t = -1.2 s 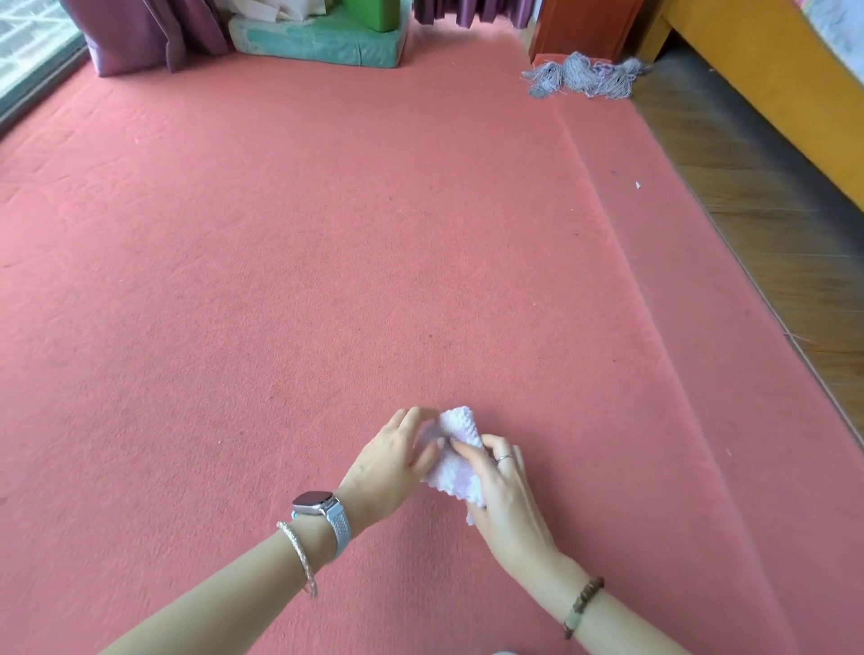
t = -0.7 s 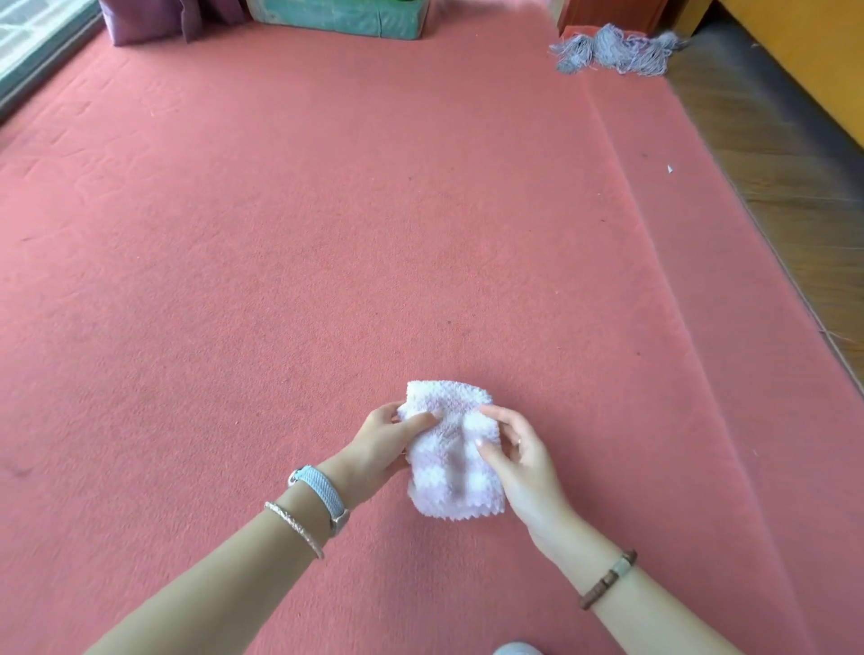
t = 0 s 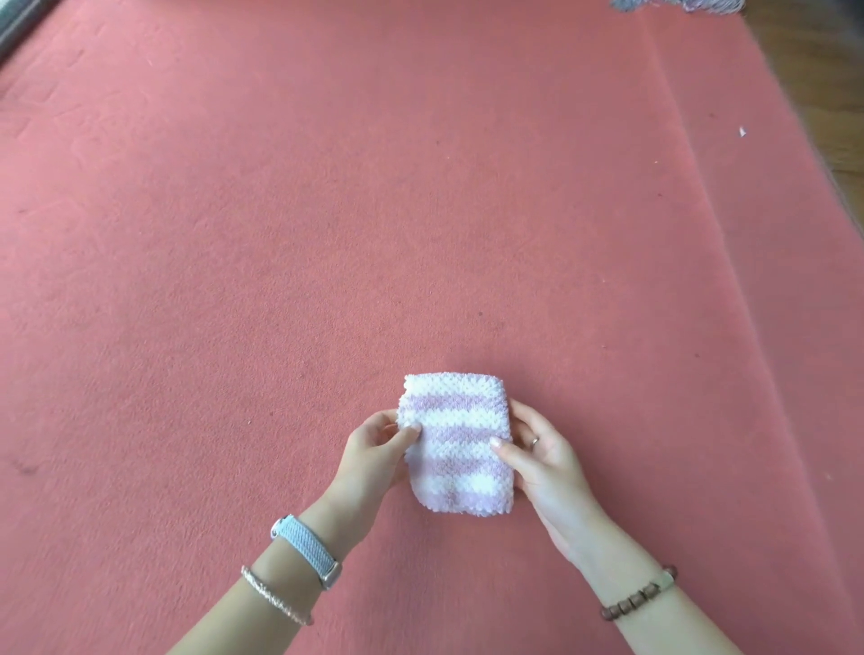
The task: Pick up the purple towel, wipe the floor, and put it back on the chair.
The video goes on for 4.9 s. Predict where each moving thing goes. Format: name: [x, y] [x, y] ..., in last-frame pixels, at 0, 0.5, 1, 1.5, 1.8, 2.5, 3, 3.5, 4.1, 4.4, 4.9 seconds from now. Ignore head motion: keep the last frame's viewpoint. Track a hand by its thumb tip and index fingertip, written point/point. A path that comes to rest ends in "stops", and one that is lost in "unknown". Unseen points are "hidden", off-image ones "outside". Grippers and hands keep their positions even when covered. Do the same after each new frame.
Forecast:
purple and white striped towel: [456, 443] [414, 394] [172, 196] hidden hidden hidden hidden hidden hidden hidden hidden
left hand: [415, 428]/[419, 424] [367, 380]/[377, 382] outside/[79, 199] unknown
right hand: [493, 445]/[497, 402] [454, 393]/[458, 346] [415, 177]/outside unknown

